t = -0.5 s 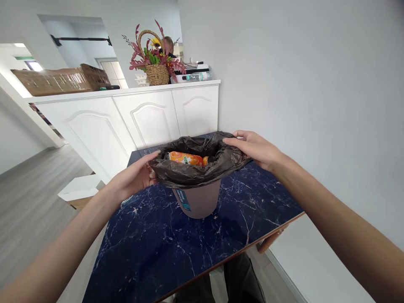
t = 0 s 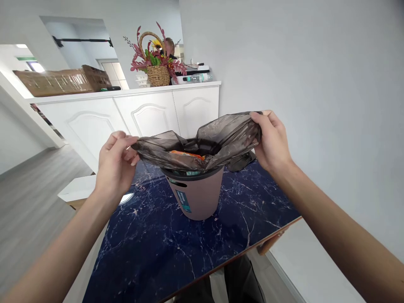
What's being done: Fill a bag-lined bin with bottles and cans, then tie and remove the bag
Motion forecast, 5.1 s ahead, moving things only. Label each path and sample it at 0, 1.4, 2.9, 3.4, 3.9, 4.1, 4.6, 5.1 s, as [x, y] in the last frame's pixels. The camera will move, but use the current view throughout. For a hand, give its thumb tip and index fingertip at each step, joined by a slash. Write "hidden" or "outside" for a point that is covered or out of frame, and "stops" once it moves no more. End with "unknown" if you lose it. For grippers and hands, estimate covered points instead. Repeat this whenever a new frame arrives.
black bag filled with bottles and cans: [196, 152] [196, 155] [192, 151] [193, 150] [192, 151] [195, 150] [183, 152] [188, 154]
left hand: [142, 139]/[121, 145] [127, 148]/[116, 163] [163, 96]/[161, 109] [204, 139]/[204, 122] [196, 160]/[171, 132] [190, 152]/[187, 157] [164, 133]/[173, 136] [171, 132]/[174, 137]
right hand: [249, 113]/[261, 124] [269, 148]/[271, 151] [203, 90]/[208, 105] unknown

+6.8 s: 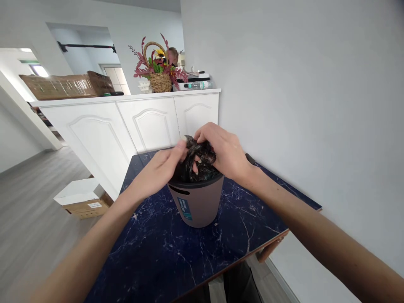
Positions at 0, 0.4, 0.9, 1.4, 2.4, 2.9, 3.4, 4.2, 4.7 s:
black bag filled with bottles and cans: [196, 163] [194, 164] [195, 168] [195, 168] [224, 117] [285, 148] [265, 165] [263, 172] [263, 172]
left hand: [191, 142]/[192, 169] [191, 142]/[186, 160] [174, 144]/[174, 156] [166, 141]/[167, 155] [147, 179]/[152, 185] [154, 190]/[156, 196] [155, 191]/[158, 198] [162, 195]/[162, 202] [170, 202]/[169, 207]
right hand: [203, 149]/[198, 147] [213, 146]/[192, 145] [215, 166]/[208, 157] [215, 162]/[222, 155] [252, 83]/[253, 92] [297, 128]/[301, 130] [254, 178]/[253, 177] [241, 212]/[237, 216] [242, 211]/[238, 213]

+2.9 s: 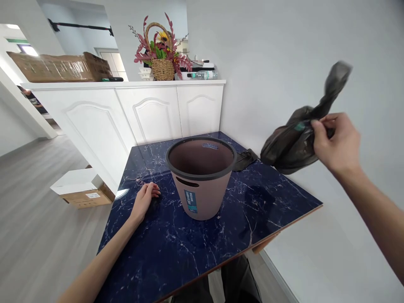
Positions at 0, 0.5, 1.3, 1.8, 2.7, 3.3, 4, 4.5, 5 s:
black bag filled with bottles and cans: [295, 141] [271, 159] [270, 168] stops
empty black trash bag: [245, 159] [245, 159] [245, 159] [245, 159] [245, 159] [245, 159] [246, 159] [240, 181] [267, 249]
left hand: [156, 181]/[158, 187] [157, 182]/[159, 190] [164, 187]/[164, 194] [172, 194]/[170, 199] [173, 196]/[171, 198] [173, 197]/[171, 198] [171, 200]/[170, 202] [171, 199]/[170, 201] [182, 207]/[183, 205]
right hand: [312, 121]/[314, 124] [259, 173]/[258, 171] [244, 206]/[239, 210] [245, 204]/[240, 207] [246, 205]/[241, 207] [246, 204]/[241, 207] [230, 170]/[230, 165] [238, 167]/[233, 162] [272, 205]/[266, 199]

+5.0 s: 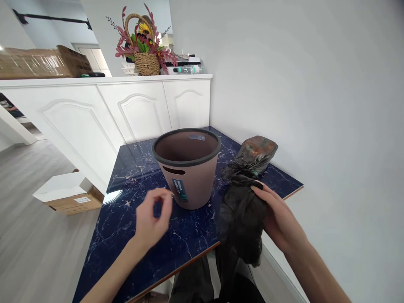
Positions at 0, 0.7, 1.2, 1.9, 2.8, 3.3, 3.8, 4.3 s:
empty black trash bag: [241, 219] [205, 219] [197, 232] [218, 210] [163, 211] [125, 232] [177, 233] [224, 244]
left hand: [169, 196]/[171, 194] [168, 189]/[170, 204] [186, 183]/[186, 201] [209, 201]/[201, 202] [92, 161]/[110, 166] unknown
right hand: [252, 186]/[248, 183] [235, 220]/[238, 218] [212, 228]/[211, 205] [240, 206]/[251, 196] [226, 283]/[211, 224] [229, 200]/[228, 205] [240, 246]/[249, 258] [276, 194]/[252, 198]

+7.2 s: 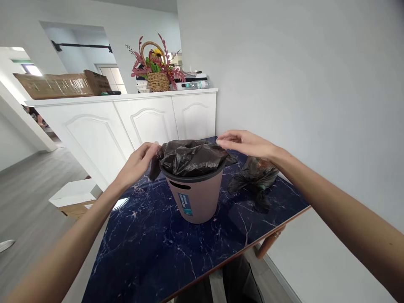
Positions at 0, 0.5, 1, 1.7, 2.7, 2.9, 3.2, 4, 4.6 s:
mauve plastic bin: [195, 194] [195, 194] [195, 194] [195, 194] [230, 156] [229, 156] [232, 153] stops
empty black trash bag: [191, 158] [192, 176] [194, 176] [191, 176] [231, 139] stops
left hand: [157, 146]/[161, 150] [162, 203]/[161, 207] [168, 195]/[163, 191] [157, 185]/[157, 195] [163, 192]/[163, 202] [164, 192]/[164, 202] [165, 191]/[165, 200] [174, 193]/[171, 199] [174, 192]/[171, 199]
right hand: [219, 142]/[218, 144] [233, 201]/[235, 199] [227, 184]/[230, 175] [211, 191]/[208, 172] [230, 139]/[234, 133] [227, 148]/[229, 133] [203, 180]/[201, 172] [201, 189]/[198, 182] [201, 190]/[200, 180]

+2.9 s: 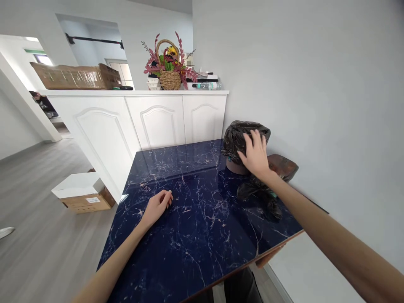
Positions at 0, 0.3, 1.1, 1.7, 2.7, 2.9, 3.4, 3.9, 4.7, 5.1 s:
left hand: [173, 192]/[171, 202] [174, 190]/[172, 200] [181, 193]/[178, 199] stops
right hand: [240, 151]/[242, 136] [212, 182]/[210, 174] [209, 191]/[205, 184] [209, 193]/[208, 182] [210, 192]/[207, 181] [210, 192]/[207, 182] [210, 192]/[208, 181] [210, 193]/[208, 182] [210, 193]/[208, 183] [210, 201]/[205, 191]

